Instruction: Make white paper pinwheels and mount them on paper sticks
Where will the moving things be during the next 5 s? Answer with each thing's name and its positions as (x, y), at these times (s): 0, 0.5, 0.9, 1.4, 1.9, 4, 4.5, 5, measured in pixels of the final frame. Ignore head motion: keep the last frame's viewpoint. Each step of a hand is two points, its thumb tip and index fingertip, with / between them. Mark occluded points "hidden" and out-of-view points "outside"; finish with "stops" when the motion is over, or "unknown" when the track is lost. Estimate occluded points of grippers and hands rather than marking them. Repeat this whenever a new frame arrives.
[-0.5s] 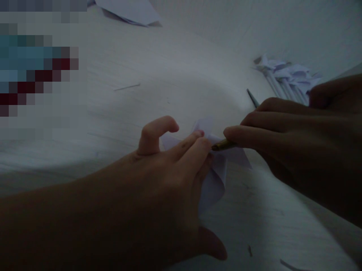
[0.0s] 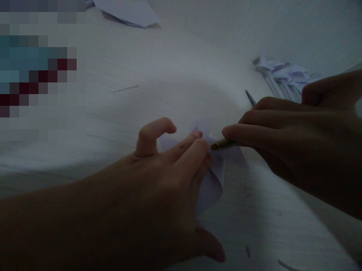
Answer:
white paper pinwheel: hidden hidden (210, 151) (213, 157) (210, 150) hidden hidden (160, 4)
yellow utility knife: hidden (260, 106) (230, 103) hidden hidden hidden hidden hidden

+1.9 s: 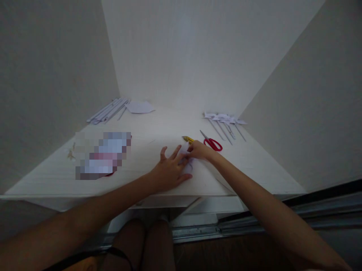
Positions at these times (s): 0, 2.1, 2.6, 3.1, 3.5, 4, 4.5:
white paper pinwheel: (187, 157) hidden hidden (166, 126) (166, 122) stops
left hand: (192, 175)/(191, 161) (95, 122)/(105, 123) (91, 144)/(98, 145) (129, 126)/(129, 129) (166, 130)/(165, 132) stops

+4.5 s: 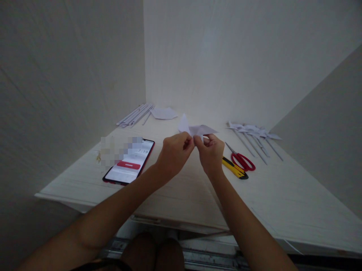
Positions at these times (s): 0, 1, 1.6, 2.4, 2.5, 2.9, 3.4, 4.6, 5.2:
left hand: (193, 140)/(192, 145) (193, 139)/(190, 145) (194, 140)/(191, 143) (195, 140)/(193, 141) (195, 140)/(193, 141) (194, 139)/(192, 141) (194, 138)/(192, 140) (186, 128)/(185, 130) (187, 133)/(184, 137)

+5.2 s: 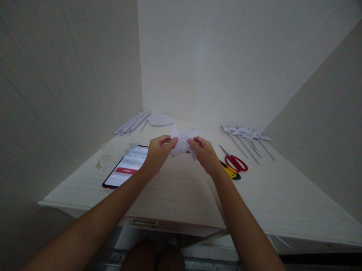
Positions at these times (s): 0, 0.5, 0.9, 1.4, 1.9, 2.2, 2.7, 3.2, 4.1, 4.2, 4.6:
left hand: (180, 139)/(178, 142) (185, 145)/(183, 146) stops
right hand: (188, 140)/(188, 144) (193, 138)/(192, 137) (194, 138)/(193, 138) (193, 139)/(192, 140) (190, 145)/(193, 145) (189, 144)/(193, 145) (190, 143)/(194, 144) (190, 146)/(189, 141) stops

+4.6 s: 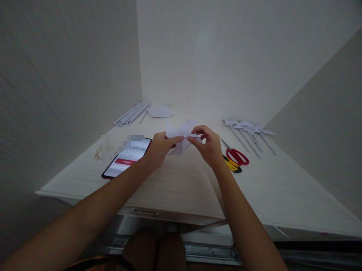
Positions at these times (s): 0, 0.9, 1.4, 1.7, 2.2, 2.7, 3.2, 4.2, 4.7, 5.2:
white paper pinwheel: (184, 136) (185, 134) (186, 135) (183, 135) (184, 134) (186, 138) (188, 140) (188, 137) (143, 95) (121, 74)
left hand: (185, 137)/(183, 135) (185, 137)/(183, 134) (186, 136)/(185, 133) (184, 137)/(181, 136) (183, 135)/(180, 135) (185, 138)/(182, 137) (188, 140)/(186, 138) (177, 125)/(175, 127) (125, 79)/(126, 82) (96, 56)/(99, 61)
right hand: (188, 137)/(191, 134) (190, 136)/(192, 133) (190, 136)/(192, 132) (187, 137)/(190, 133) (189, 136)/(191, 129) (192, 134)/(192, 136) (194, 133)/(194, 138) (196, 128)/(198, 132) (178, 122)/(175, 122) unknown

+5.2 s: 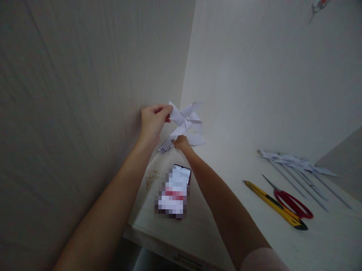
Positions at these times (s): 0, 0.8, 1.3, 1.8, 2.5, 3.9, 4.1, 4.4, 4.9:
white paper pinwheel: (186, 119) (211, 123) (237, 136) (204, 121) (229, 150) (253, 164) (254, 164) (256, 165) (265, 169)
long rolled paper stick: hidden hidden hidden hidden (321, 118) (233, 147) (233, 148) (235, 147) (342, 148)
short rolled paper stick: hidden (200, 157) (220, 163) hidden hidden (210, 147) (210, 147) (210, 147) hidden
left hand: (173, 108)/(173, 111) (199, 109)/(198, 112) (226, 122)/(223, 124) (191, 109)/(189, 112) (217, 135)/(216, 138) (250, 153)/(247, 155) (251, 153)/(248, 155) (253, 155)/(251, 155) (241, 152)/(241, 154)

